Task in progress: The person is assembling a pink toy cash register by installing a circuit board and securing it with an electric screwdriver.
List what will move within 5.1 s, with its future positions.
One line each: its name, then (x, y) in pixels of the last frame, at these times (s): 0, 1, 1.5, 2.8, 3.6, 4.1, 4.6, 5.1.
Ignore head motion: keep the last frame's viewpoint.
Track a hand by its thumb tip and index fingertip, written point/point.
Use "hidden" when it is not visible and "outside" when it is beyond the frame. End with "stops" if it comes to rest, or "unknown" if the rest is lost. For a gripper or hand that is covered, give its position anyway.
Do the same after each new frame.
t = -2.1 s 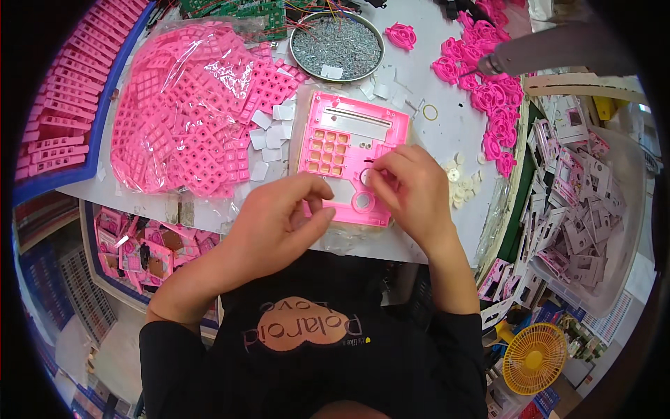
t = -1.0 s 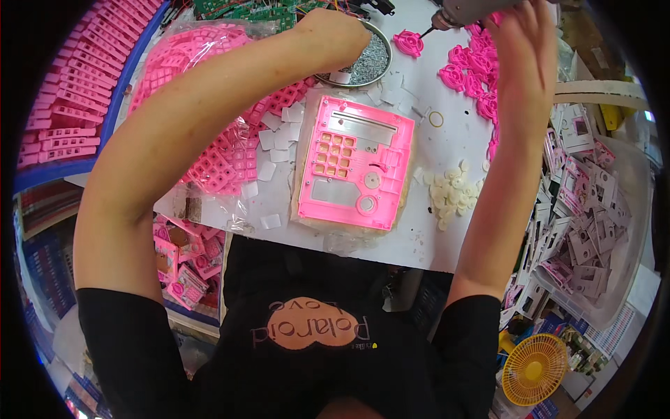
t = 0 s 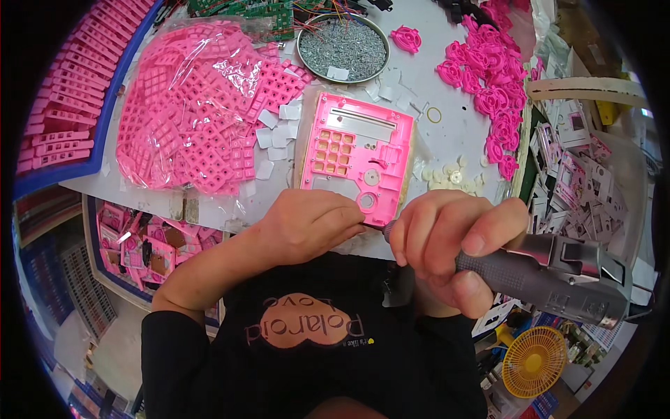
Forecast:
grey electric screwdriver: (518, 274) (467, 202) (562, 158) (572, 133) outside stops
pink keypad button piece: hidden hidden hidden hidden (275, 91) (308, 205) (336, 180) (328, 151)
left hand: (357, 230)/(362, 215) (354, 204)/(351, 200) (264, 154)/(256, 141) (276, 15)/(273, 4) (273, 100)/(277, 85) (295, 210)/(297, 188) (288, 203)/(288, 172) (231, 104)/(230, 87)
right hand: (448, 295)/(480, 241) (379, 177)/(403, 165) (515, 141)/(529, 97) (521, 109)/(527, 85) (343, 118)/(339, 92) (323, 214)/(317, 190) (337, 183)/(338, 165) (326, 209)/(332, 146)

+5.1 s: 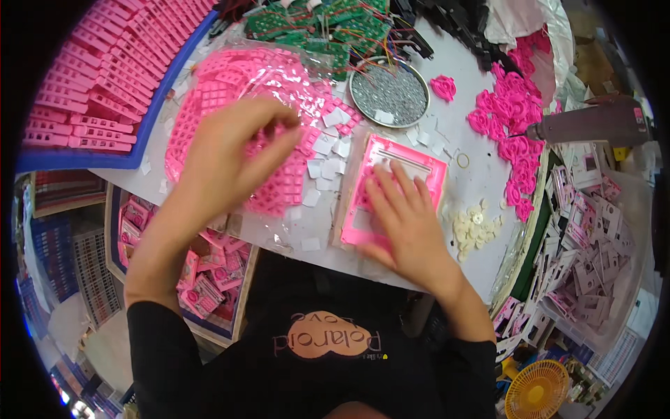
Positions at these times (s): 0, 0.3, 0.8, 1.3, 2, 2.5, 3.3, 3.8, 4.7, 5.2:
brown-backed circuit board with wires: hidden (324, 30) outside (379, 50) outside (307, 58) (270, 149) (274, 164) (296, 157) (355, 267)
left hand: (294, 136)/(294, 120) (329, 44)/(328, 39) (255, 11)/outside (272, 160)/(274, 146) (222, 41)/(230, 25) (264, 55)/(286, 30) (249, 148)/(278, 125) (243, 156)/(289, 146) (289, 164)/(295, 132) (341, 270)/(356, 251)
right hand: (362, 239)/(374, 183) (350, 257)/(362, 192) (366, 234)/(366, 177) (388, 70)/(388, 80) outside (325, 35)/(338, 50) (390, 172)/(369, 182) (338, 200)/(338, 218) (359, 281)/(351, 311) (434, 298)/(433, 270)

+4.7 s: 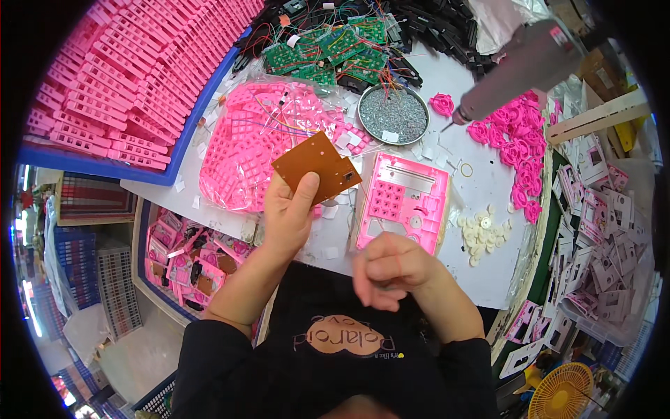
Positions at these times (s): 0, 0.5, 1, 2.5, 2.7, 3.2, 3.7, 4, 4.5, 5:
grey electric screwdriver: (520, 70) (520, 70) (520, 70) (520, 70) (520, 70) (504, 55) (498, 98) (492, 146) (486, 171) (477, 169)
brown-backed circuit board with wires: (316, 170) (364, 261) (378, 262) (386, 196) (387, 194) (390, 200) stops
left hand: (311, 176)/(316, 150) (355, 265)/(369, 250) (370, 269)/(380, 254) (380, 260)/(385, 213) (377, 258)/(383, 216) (377, 114)/(375, 113) (378, 110)/(368, 107) (395, 114)/(384, 111) (381, 220)/(383, 218) (390, 223)/(386, 218)
right hand: (369, 268)/(363, 300) (446, 299)/(444, 273) (383, 264)/(373, 242) (388, 234)/(392, 200) (391, 234)/(394, 199) (493, 48)/(489, 31) (462, 101)/(460, 78) (445, 150)/(449, 123) (428, 165)/(439, 152) (425, 172)/(438, 158)

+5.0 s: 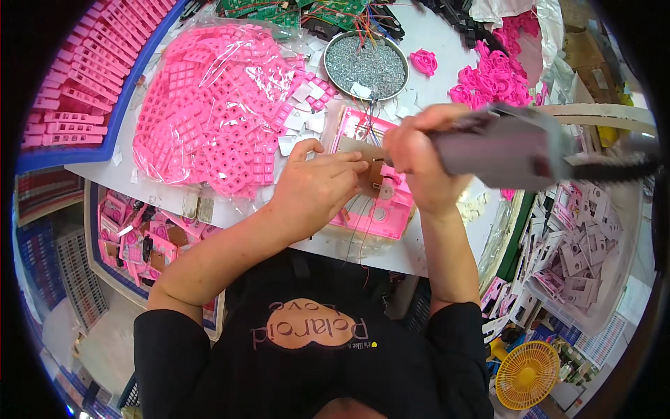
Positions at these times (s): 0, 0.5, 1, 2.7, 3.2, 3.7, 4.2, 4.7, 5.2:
grey electric screwdriver: (484, 147) (506, 220) (471, 193) (452, 128) (503, 114) (516, 77) stops
left hand: (355, 190)/(351, 185) (353, 198)/(356, 191) (322, 186)/(308, 186) (357, 219)/(356, 182) (345, 223)/(345, 185) (337, 214)/(340, 207) (337, 190)/(338, 178) (341, 197)/(342, 188) (344, 194)/(344, 187)
right hand: (409, 138)/(428, 123) (455, 220)/(460, 181) (384, 179)/(404, 159) (352, 116)/(366, 105) (395, 100)/(417, 57) (388, 194)/(402, 161) (362, 182)/(358, 166) (361, 184)/(360, 177) (360, 187)/(361, 178)

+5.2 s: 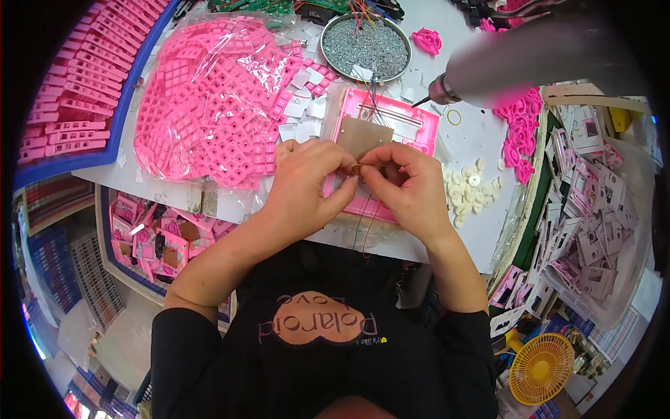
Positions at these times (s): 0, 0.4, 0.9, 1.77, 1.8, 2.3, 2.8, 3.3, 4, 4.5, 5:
left hand: (350, 182)/(349, 174) (344, 176)/(344, 165) (344, 181)/(344, 172) (356, 177)/(358, 168) (356, 178)/(358, 167) (347, 176)/(349, 163) (331, 170)/(316, 130) (315, 155)/(321, 136) (333, 163)/(349, 151) (371, 203)/(376, 196) (363, 223)/(370, 216)
right hand: (366, 173)/(367, 165) (369, 171)/(370, 162) (369, 169)/(370, 159) (367, 197)/(367, 187) (368, 197)/(367, 187) (356, 197)/(357, 189) (364, 214)/(350, 193) (352, 209)/(349, 180) (356, 218)/(352, 193) (412, 214)/(417, 200) (404, 226)/(412, 219)

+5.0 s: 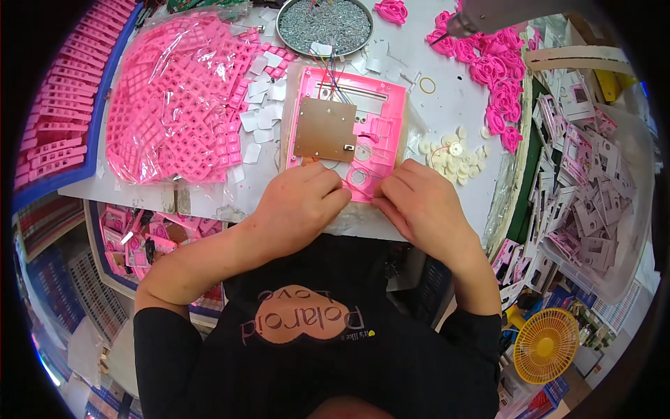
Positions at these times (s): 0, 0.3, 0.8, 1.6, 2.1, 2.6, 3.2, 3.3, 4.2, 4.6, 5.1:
left hand: (337, 205)/(343, 196) (335, 204)/(345, 196) (334, 213)/(371, 198) (334, 189)/(351, 175) (346, 76)/(344, 66) (332, 80)/(323, 75) (330, 93)/(329, 85) (340, 90)/(339, 84) (344, 129)/(341, 123) (350, 121)/(353, 113) (354, 108)/(350, 98)
right hand: (380, 203)/(388, 195) (378, 206)/(381, 200) (381, 206)/(385, 199) (336, 112)/(337, 106) (350, 132)/(341, 119) (347, 56)/(334, 46) (375, 93)/(376, 89) (379, 112)/(379, 107) (361, 150)/(360, 141) (377, 145)/(382, 141) (370, 121)/(373, 113)

